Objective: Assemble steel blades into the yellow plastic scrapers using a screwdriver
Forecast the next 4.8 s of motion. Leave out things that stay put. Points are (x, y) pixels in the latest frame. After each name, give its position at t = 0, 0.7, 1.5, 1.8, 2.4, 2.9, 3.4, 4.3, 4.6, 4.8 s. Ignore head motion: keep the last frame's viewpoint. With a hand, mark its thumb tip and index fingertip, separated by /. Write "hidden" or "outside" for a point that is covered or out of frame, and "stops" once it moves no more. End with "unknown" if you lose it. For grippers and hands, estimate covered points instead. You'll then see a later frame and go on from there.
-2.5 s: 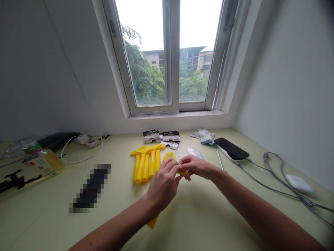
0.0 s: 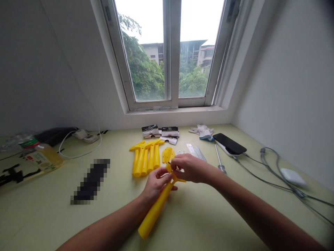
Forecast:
right hand: (175, 172)/(175, 174) (172, 172)/(173, 175) (171, 172)/(172, 174) (172, 171)/(173, 174) (172, 171)/(171, 173) (172, 174)/(174, 173) (172, 174)/(177, 167) (220, 170)/(207, 167) (229, 185)/(218, 186) (233, 174)/(229, 169)

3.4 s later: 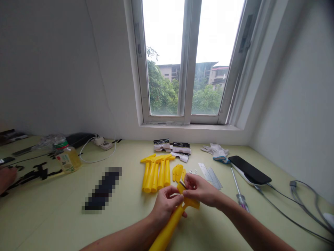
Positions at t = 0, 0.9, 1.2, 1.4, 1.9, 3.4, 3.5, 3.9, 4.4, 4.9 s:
purple-handled screwdriver: (240, 195) (240, 195) (237, 197) (238, 186) (188, 200) (201, 194) (202, 194) (200, 194) hidden hidden
right hand: (185, 193)/(190, 187) (240, 198)/(224, 192) (252, 220)/(237, 218) (256, 205)/(251, 199) (228, 178)/(240, 172) unknown

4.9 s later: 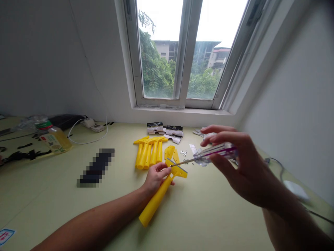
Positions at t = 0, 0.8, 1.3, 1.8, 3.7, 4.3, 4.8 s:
yellow plastic scraper with steel blade: (161, 191) (156, 183) (154, 173) (159, 163) (158, 163) (158, 181) (161, 201)
purple-handled screwdriver: (204, 158) (207, 143) (208, 138) (207, 126) (212, 131) (225, 161) (220, 166)
small metal screw: (171, 166) (165, 151) (162, 146) (165, 138) (164, 135) (172, 158) (179, 178)
left hand: (172, 168)/(169, 168) (168, 156)/(165, 158) (166, 147)/(163, 147) (168, 138)/(164, 139) (164, 137)/(160, 135) (172, 163)/(171, 160) (178, 183)/(169, 161)

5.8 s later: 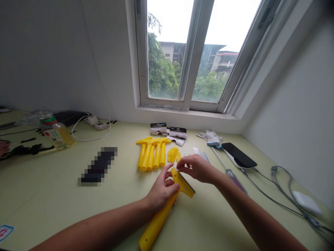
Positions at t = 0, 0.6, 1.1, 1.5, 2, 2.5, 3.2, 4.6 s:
right hand: (180, 169)/(178, 171) (175, 173)/(175, 175) (178, 176)/(174, 178) (177, 176)/(177, 178) (179, 179)/(178, 179) stops

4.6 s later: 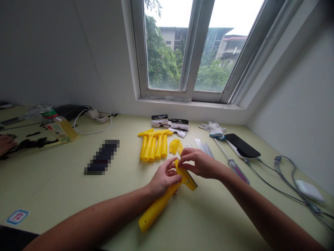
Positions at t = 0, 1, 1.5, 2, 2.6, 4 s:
left hand: (184, 176)/(180, 157) (186, 182)/(186, 163) stops

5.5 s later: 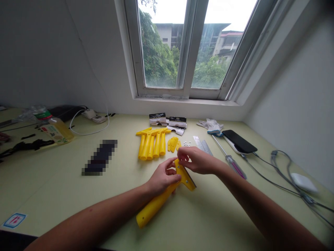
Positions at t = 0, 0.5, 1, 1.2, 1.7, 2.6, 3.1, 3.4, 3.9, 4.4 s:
yellow plastic scraper with steel blade: (163, 194) (163, 196) (163, 195) (161, 192) (174, 183) (183, 181) (186, 175) (184, 178) (182, 179) (169, 175)
small metal screw: (187, 180) (187, 182) (187, 182) (183, 178) (188, 159) hidden hidden hidden hidden hidden
left hand: (184, 177)/(182, 159) (183, 177)/(181, 158) (180, 166)/(178, 159) (177, 163)/(175, 158) (176, 151)/(172, 147) (171, 152)/(170, 148) (176, 146)/(173, 146) (177, 152)/(174, 147) (179, 160)/(178, 147) (172, 153)/(173, 151)
right hand: (181, 162)/(181, 162) (179, 167)/(181, 159) (180, 161)/(182, 156) (195, 147)/(193, 148) (200, 155)/(199, 156) (180, 153)/(175, 152) (180, 147)/(178, 146) (180, 147)/(177, 147) (180, 149)/(174, 148) (180, 146)/(177, 144)

